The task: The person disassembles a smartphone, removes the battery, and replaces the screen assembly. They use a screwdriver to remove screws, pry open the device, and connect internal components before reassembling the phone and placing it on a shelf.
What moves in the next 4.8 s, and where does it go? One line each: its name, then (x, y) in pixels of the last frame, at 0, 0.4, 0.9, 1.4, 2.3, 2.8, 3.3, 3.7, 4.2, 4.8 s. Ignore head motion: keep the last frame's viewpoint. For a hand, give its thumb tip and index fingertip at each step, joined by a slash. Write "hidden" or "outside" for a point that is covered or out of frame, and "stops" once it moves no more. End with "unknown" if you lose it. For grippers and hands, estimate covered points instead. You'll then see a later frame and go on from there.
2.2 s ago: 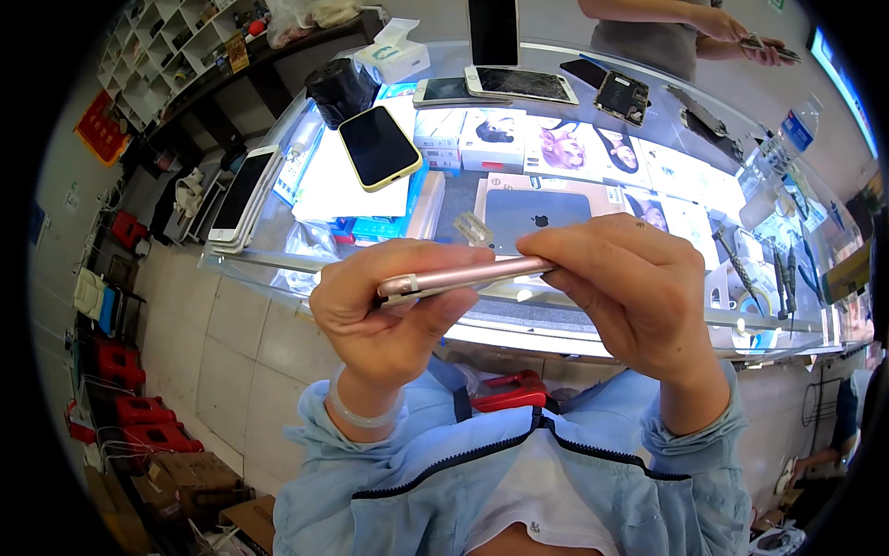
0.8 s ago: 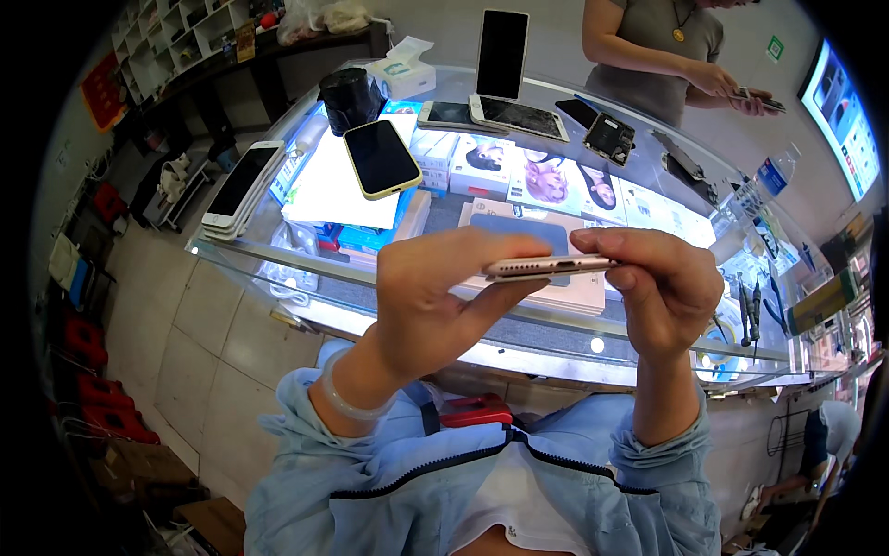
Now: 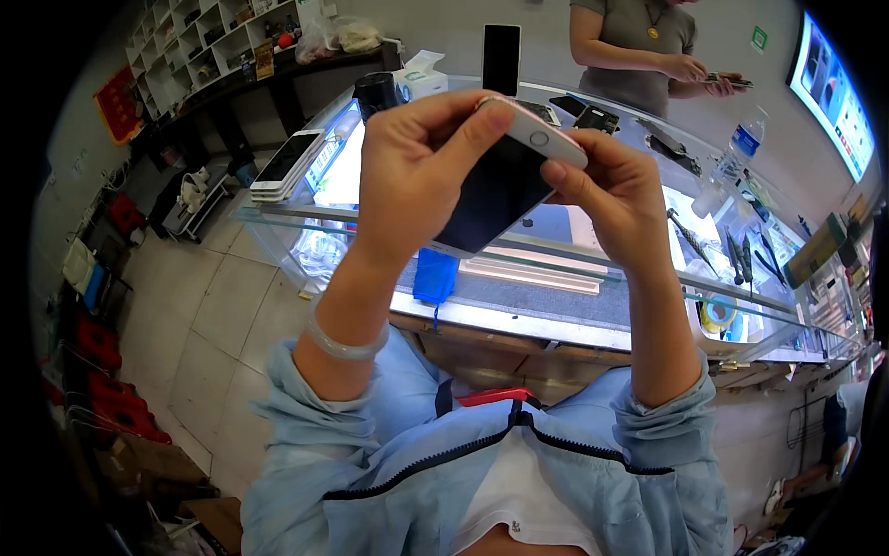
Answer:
white and rose-gold smartphone: (497, 181) (481, 214) (401, 242) (381, 203) (313, 173) (291, 190) (287, 154) (269, 175) (184, 187) (173, 152)
stack of white smartphones: (288, 164) (288, 164) (288, 164) (288, 164) (302, 178) (286, 187) (278, 155) (269, 159) (179, 185) (172, 150)
left hand: (507, 112)/(512, 103) (416, 212)/(422, 187) (397, 227)/(407, 185) (376, 200)/(362, 183) (313, 173)/(321, 163) (295, 169)/(306, 170) (291, 176)/(283, 146) (272, 194)/(277, 176) (181, 175)/(194, 179) (169, 146)/(176, 148)
right hand: (549, 168)/(536, 140) (555, 206)/(552, 191) (451, 299)/(453, 253) (417, 246)/(424, 204) (296, 170)/(321, 170) (284, 188)/(307, 191) (293, 183)/(301, 143) (261, 181)/(279, 143) (178, 191)/(197, 174) (170, 153)/(182, 146)

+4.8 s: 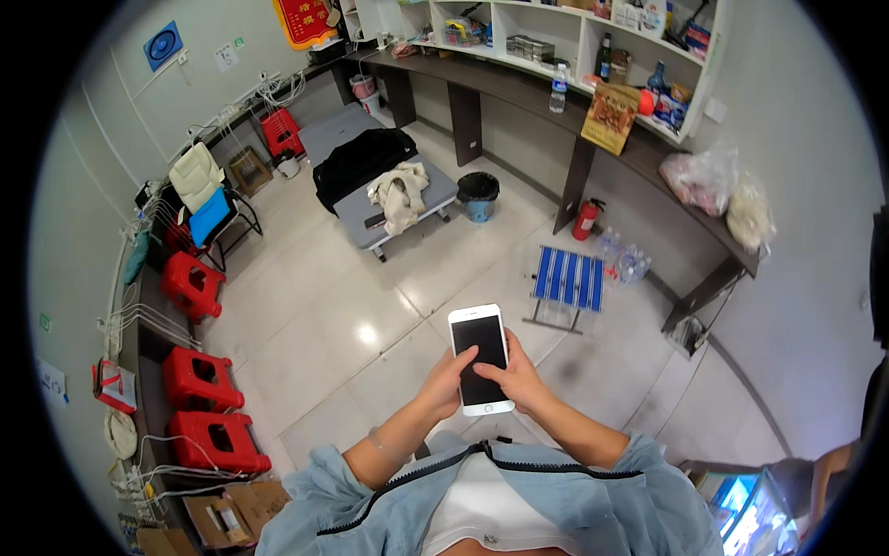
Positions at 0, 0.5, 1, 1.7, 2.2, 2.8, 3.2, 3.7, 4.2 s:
white and rose-gold smartphone: (481, 360) (475, 199) (503, 120) (555, 83) (555, 83) (566, 77) (571, 71) stops
stack of white smartphones: (481, 363) (474, 196) (503, 118) (553, 82) (554, 81) (565, 77) stops
left hand: (473, 346)/(483, 341) (470, 184)/(480, 190) (502, 112)/(503, 117) (551, 79)/(555, 83) (549, 80)/(551, 83) (553, 73)/(558, 79) (562, 67)/(566, 79) (559, 63)/(568, 73) (554, 53)/(564, 72)
right hand: (475, 369)/(492, 327) (470, 192)/(488, 186) (503, 121)/(505, 129) (551, 82)/(550, 87) (553, 83)/(552, 86) (557, 85)/(555, 85) (560, 72)/(560, 72) (561, 76)/(563, 76) (568, 79)/(567, 81)

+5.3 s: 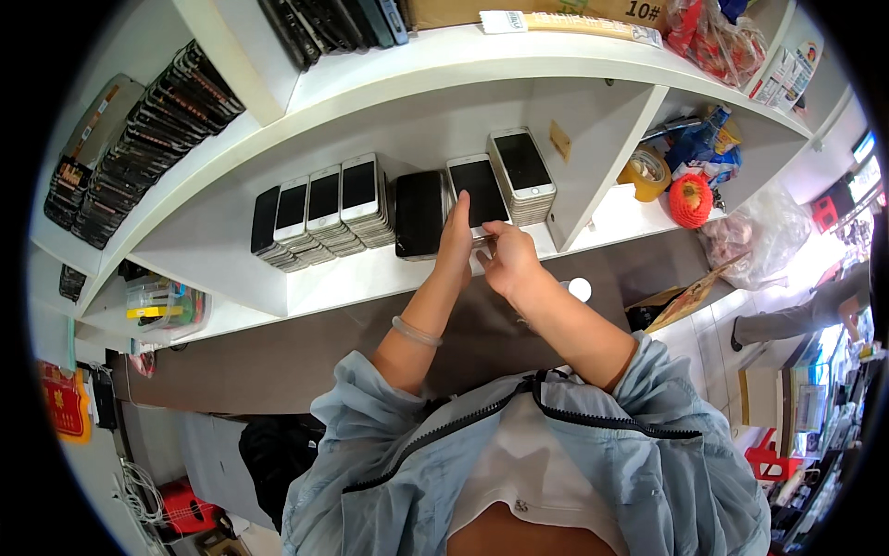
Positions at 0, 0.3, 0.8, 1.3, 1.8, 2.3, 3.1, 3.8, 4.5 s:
left hand: (457, 196)/(473, 205) (471, 234)/(441, 213) (430, 238)/(405, 221) (425, 214)/(411, 209) (416, 210)/(411, 204) (487, 288)/(560, 255) outside (788, 503)/(774, 529) unknown
right hand: (486, 222)/(485, 221) (493, 237)/(497, 234) (483, 268)/(496, 253) (478, 266)/(488, 250) (471, 269)/(487, 250) (530, 389)/(594, 293) unknown

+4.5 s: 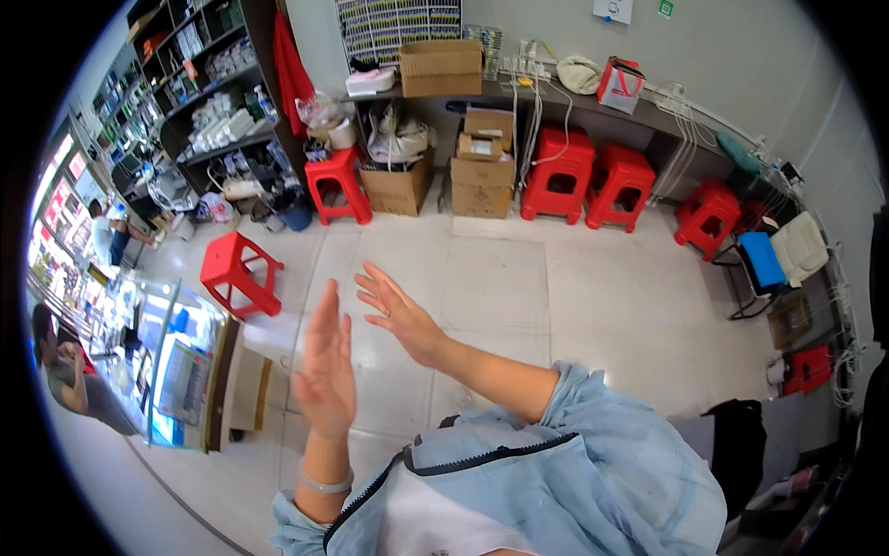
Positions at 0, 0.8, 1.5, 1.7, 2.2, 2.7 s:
left hand: (296, 370)/(325, 291) (308, 142)/(350, 139) (236, 157)/(254, 153) (229, 170)/(241, 167) (205, 191)/(209, 189) (168, 226)/(170, 224)
right hand: (380, 288)/(362, 269) (380, 199)/(383, 170) (342, 162)/(344, 157) (296, 162)/(295, 159) (248, 165)/(250, 169) (214, 179)/(214, 182)

